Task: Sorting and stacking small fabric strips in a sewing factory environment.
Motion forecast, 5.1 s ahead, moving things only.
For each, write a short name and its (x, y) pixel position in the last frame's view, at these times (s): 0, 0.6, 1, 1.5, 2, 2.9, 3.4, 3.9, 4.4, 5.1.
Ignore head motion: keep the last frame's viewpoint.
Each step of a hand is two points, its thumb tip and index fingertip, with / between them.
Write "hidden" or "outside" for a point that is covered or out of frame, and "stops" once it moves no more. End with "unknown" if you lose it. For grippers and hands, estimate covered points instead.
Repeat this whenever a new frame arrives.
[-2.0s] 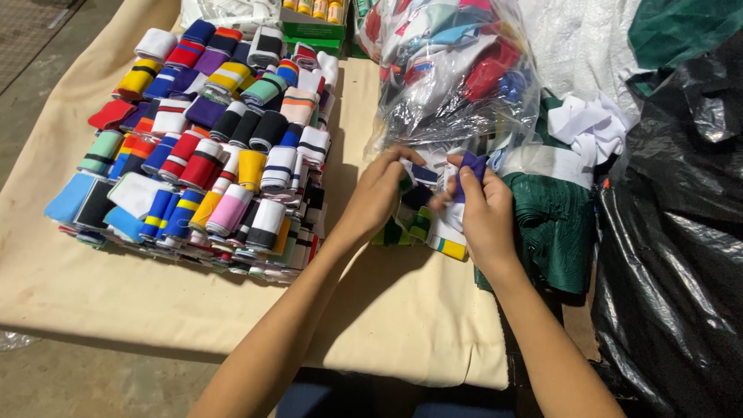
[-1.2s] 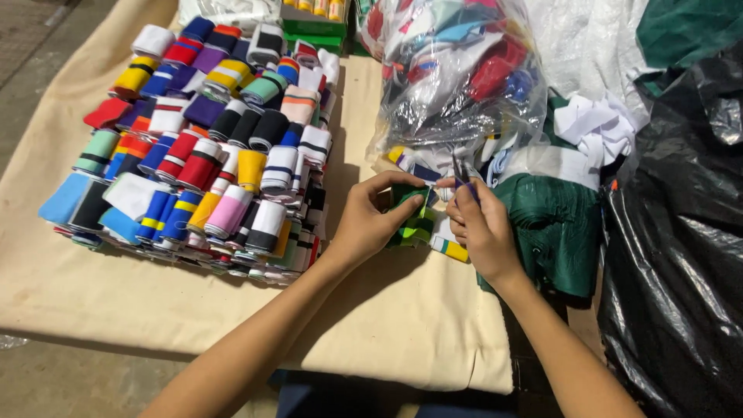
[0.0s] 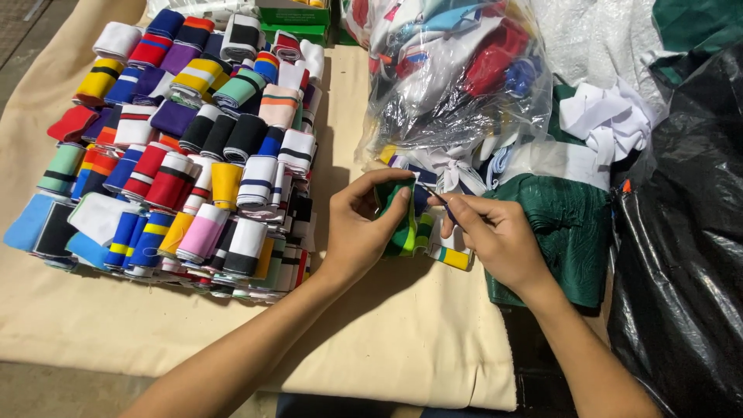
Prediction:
left hand: (406, 189)/(410, 170) (414, 194)/(416, 171) (413, 195)/(419, 173) (415, 195)/(419, 173) (417, 196)/(421, 173) (419, 199)/(424, 174) (419, 200)/(424, 174) (422, 200)/(427, 173) (424, 203)/(429, 175) (427, 205)/(429, 176)

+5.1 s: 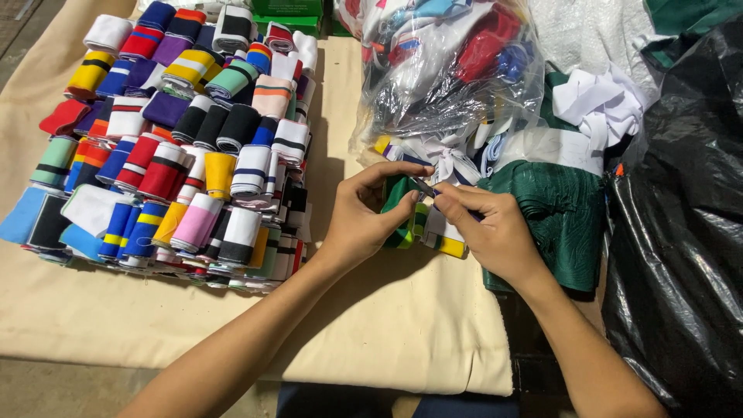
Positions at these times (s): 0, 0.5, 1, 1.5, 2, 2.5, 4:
left hand: (421, 191)/(424, 162) (423, 194)/(427, 162) (413, 182)/(404, 152) stops

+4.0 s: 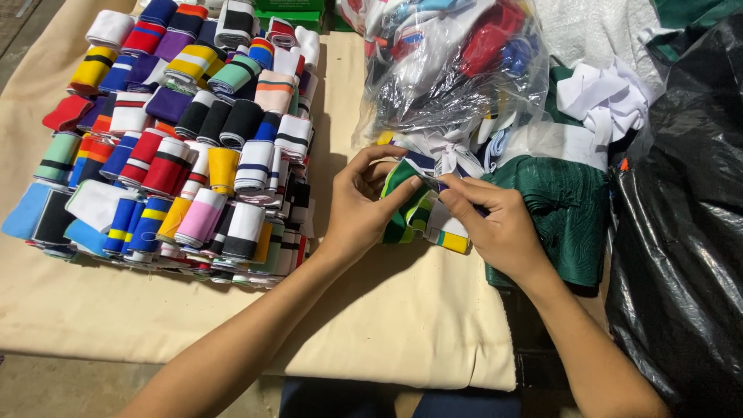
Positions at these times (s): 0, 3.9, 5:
left hand: (418, 181)/(404, 149) (423, 187)/(408, 158) (416, 174)/(414, 163)

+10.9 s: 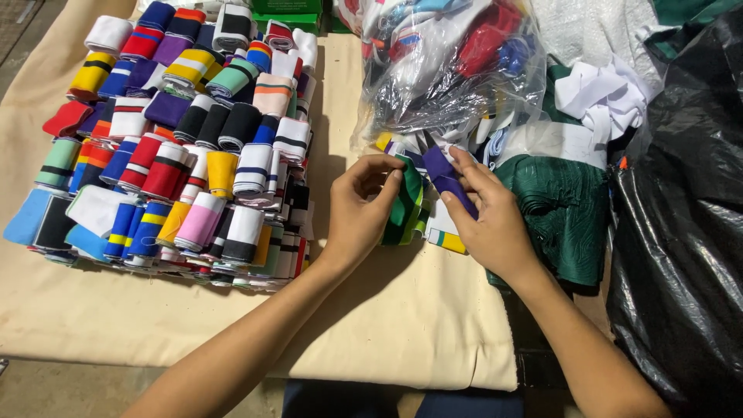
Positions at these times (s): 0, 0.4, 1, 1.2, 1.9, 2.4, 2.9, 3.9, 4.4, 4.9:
green striped fabric strip: (403, 202) (393, 211) (414, 220) (407, 229) (406, 201) (402, 193) (412, 196) (421, 206) (422, 192) (419, 188)
purple thread snips: (442, 172) (425, 175) stops
left hand: (398, 174)/(403, 164) (382, 177)/(395, 168) (411, 241)/(403, 214) (384, 252)/(387, 235) (376, 215)/(385, 210) (387, 170)/(396, 187) (389, 150)/(410, 154) (444, 209)/(435, 200) (441, 190)/(427, 183) (439, 184)/(426, 164)
right hand: (447, 196)/(450, 150) (418, 227)/(421, 203) (462, 184)/(449, 181) (458, 189)/(449, 184) (413, 189)/(416, 195) (416, 190)/(429, 208) (412, 200)/(428, 202) (440, 173)/(446, 169) (454, 162)/(448, 158) (435, 167)/(444, 151)

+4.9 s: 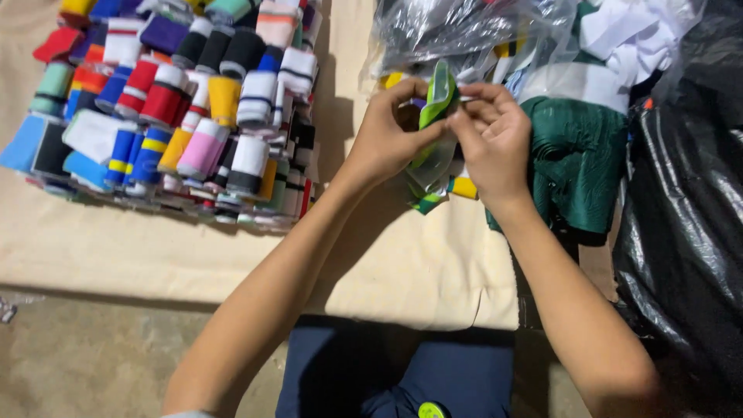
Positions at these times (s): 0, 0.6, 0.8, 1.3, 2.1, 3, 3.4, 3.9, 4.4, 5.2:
green striped fabric strip: (435, 128) (432, 128) (437, 126) (434, 122) (439, 112) (407, 118) (415, 127) (420, 131) (423, 140) (409, 133)
left hand: (457, 121)/(445, 100) (451, 98)/(436, 90) (437, 102)/(433, 121) (442, 98)/(424, 103) (444, 108)/(432, 107) (389, 76)/(387, 76) (407, 103)/(391, 79) (408, 93)/(418, 88) (416, 114)/(416, 88) (396, 100)/(396, 82)
right hand: (453, 106)/(463, 88) (449, 110)/(468, 83) (455, 106)/(477, 80) (447, 111)/(468, 93) (453, 108)/(481, 79) (408, 175)/(419, 165) (421, 143)/(426, 147) (425, 142)/(421, 130) (445, 124)/(436, 120) (402, 193)/(402, 186)

